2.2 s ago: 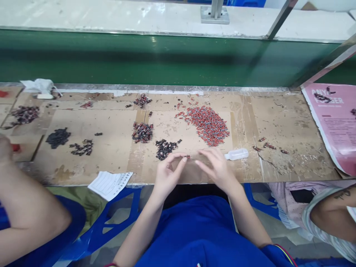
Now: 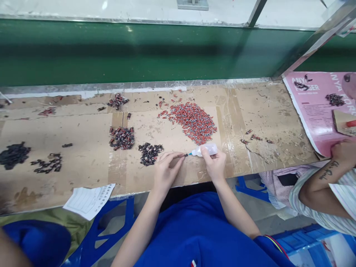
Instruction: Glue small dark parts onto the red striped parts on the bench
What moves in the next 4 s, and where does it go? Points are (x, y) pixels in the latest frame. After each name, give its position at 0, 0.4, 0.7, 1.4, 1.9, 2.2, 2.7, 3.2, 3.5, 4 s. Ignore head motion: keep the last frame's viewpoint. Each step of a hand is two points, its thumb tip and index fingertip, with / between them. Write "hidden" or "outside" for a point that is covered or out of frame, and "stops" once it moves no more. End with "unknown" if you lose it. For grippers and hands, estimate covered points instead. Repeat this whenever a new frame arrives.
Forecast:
small glue bottle with blue nozzle: (205, 151) (205, 151) (206, 151) (220, 162) (238, 163) stops
small dark part: (185, 155) (185, 155) (186, 155) (185, 155) (185, 155) (185, 155) (187, 154) (195, 155) (196, 154) (199, 152)
left hand: (182, 157)/(183, 157) (182, 157)/(182, 157) (182, 157)/(182, 156) (184, 131)/(187, 132) (192, 156)/(197, 158) (189, 157)/(190, 149) (186, 155)/(187, 155) (194, 156)/(194, 157) (195, 156)/(196, 157) (198, 156)/(197, 154)
right hand: (201, 147)/(201, 152) (202, 148)/(201, 153) (203, 147)/(202, 153) (215, 161)/(218, 157) (197, 157)/(193, 155) (193, 158)/(191, 158) (198, 153)/(196, 151) (196, 156)/(195, 155) (197, 156)/(196, 155) (200, 154)/(198, 155)

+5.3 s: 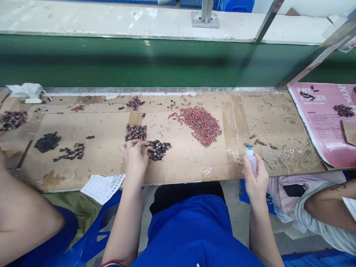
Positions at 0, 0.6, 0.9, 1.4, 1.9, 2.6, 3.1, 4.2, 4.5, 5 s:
small glue bottle with blue nozzle: (251, 160) (221, 156) (207, 153) (206, 153) (206, 153) (233, 153) (215, 153) stops
red striped part: hidden hidden hidden hidden hidden hidden (200, 150) (192, 160) stops
left hand: (147, 144)/(149, 146) (187, 158)/(187, 157) (185, 157)/(185, 154) (185, 157)/(185, 156) (185, 157)/(185, 156) (187, 136)/(191, 137) (196, 147)/(199, 149) (187, 160)/(189, 161) (190, 163)/(190, 162) (190, 164)/(191, 161)
right hand: (247, 160)/(251, 153) (215, 153)/(215, 157) (203, 151)/(204, 153) (202, 151)/(203, 154) (202, 151)/(203, 155) (226, 155)/(235, 154) (205, 153)/(206, 149) (193, 161)/(193, 163) (194, 162)/(194, 164) (194, 162)/(194, 166)

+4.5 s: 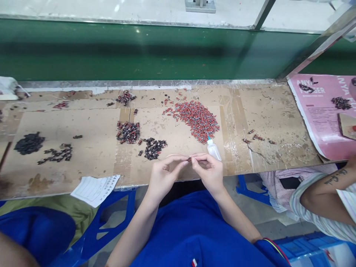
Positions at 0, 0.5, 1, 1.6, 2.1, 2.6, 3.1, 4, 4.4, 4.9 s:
small glue bottle with blue nozzle: (214, 151) (214, 151) (214, 151) (214, 151) (226, 151) (231, 152) (211, 153) (209, 153) (210, 153) (232, 154)
small dark part: (189, 159) (189, 159) (190, 159) (137, 141) hidden hidden hidden hidden hidden hidden
red striped part: (190, 159) (190, 159) (191, 159) (138, 140) hidden hidden hidden hidden hidden hidden
left hand: (187, 161)/(187, 161) (187, 162)/(189, 159) (188, 163)/(189, 159) (132, 142)/(132, 139) (138, 151)/(142, 148) (186, 155)/(190, 156) (185, 157)/(185, 150) (186, 157)/(186, 152) (186, 157)/(186, 153) (188, 144)/(187, 142)
right hand: (191, 160)/(191, 162) (192, 160)/(192, 164) (192, 160)/(192, 165) (209, 153)/(224, 141) (222, 157)/(229, 155) (239, 150)/(227, 152) (206, 151)/(208, 155) (205, 151)/(207, 156) (206, 150)/(206, 154) (226, 158)/(234, 154)

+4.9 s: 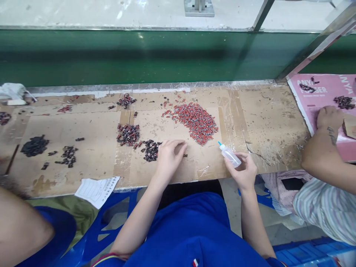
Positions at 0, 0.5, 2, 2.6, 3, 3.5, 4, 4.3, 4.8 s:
small glue bottle with blue nozzle: (230, 156) (227, 157) (225, 158) (225, 158) (225, 158) (225, 158) (225, 158) (225, 158) (222, 154)
small dark part: (185, 156) (185, 156) (185, 155) (186, 155) (186, 157) (183, 159) (176, 162) (132, 137) hidden
red striped part: hidden hidden (188, 153) (187, 155) (186, 157) (184, 158) (177, 162) hidden hidden
left hand: (186, 145)/(186, 144) (186, 135)/(188, 138) (183, 155)/(184, 156) (184, 159)/(184, 157) (187, 159)/(186, 158) (185, 161)/(184, 160) (174, 164)/(176, 162) (133, 142)/(133, 139) (85, 148)/(41, 151)
right hand: (225, 159)/(232, 156) (228, 154)/(233, 153) (189, 153)/(187, 154) (186, 156)/(185, 156) (186, 157)/(186, 154) (185, 162)/(183, 158) (175, 163)/(177, 156) (196, 152)/(197, 143) (214, 155)/(224, 143)

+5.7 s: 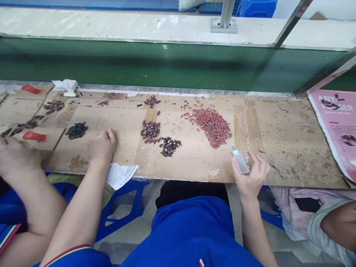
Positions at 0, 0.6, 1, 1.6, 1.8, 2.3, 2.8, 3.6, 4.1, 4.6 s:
small glue bottle with blue nozzle: (240, 162) (233, 160) (233, 160) (233, 160) (243, 162) (252, 168) (255, 164) (231, 158) stops
dense pile of small dark parts: (170, 146) (165, 144) (178, 131) (182, 137) stops
right hand: (231, 159)/(244, 150) (158, 147)/(162, 140) (172, 133)/(175, 130) (223, 149)/(224, 146) (232, 159)/(245, 151) (242, 171)/(249, 163) (250, 165)/(245, 162) (223, 158)/(224, 161) stops

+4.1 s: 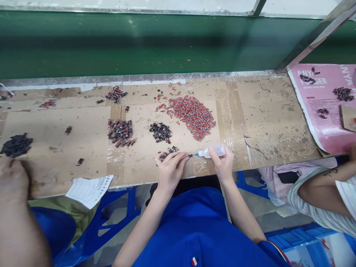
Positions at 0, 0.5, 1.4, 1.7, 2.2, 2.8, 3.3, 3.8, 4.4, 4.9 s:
small glue bottle with blue nozzle: (212, 152) (211, 152) (240, 145) stops
small dark part: (190, 156) (190, 155) (188, 156) (187, 152) (187, 150) (190, 152) (191, 155) (191, 155) (196, 173) (197, 162)
red striped part: hidden hidden hidden hidden (210, 131) (193, 151) (192, 155) (192, 155) (197, 173) (200, 162)
left hand: (187, 156)/(188, 156) (187, 156)/(188, 156) (183, 156)/(188, 155) (183, 155)/(188, 152) (184, 154)/(186, 150) (188, 156)/(190, 152) (187, 157)/(192, 156) (189, 159)/(191, 156) (191, 169)/(194, 173) (196, 163)/(192, 162)
right hand: (209, 148)/(212, 152) (208, 149)/(211, 154) (209, 136)/(210, 135) (211, 134)/(209, 136) (211, 131)/(209, 133) (196, 153)/(192, 153) (193, 156)/(191, 151) (194, 158)/(194, 150) (200, 176)/(195, 171) (201, 164)/(202, 156)

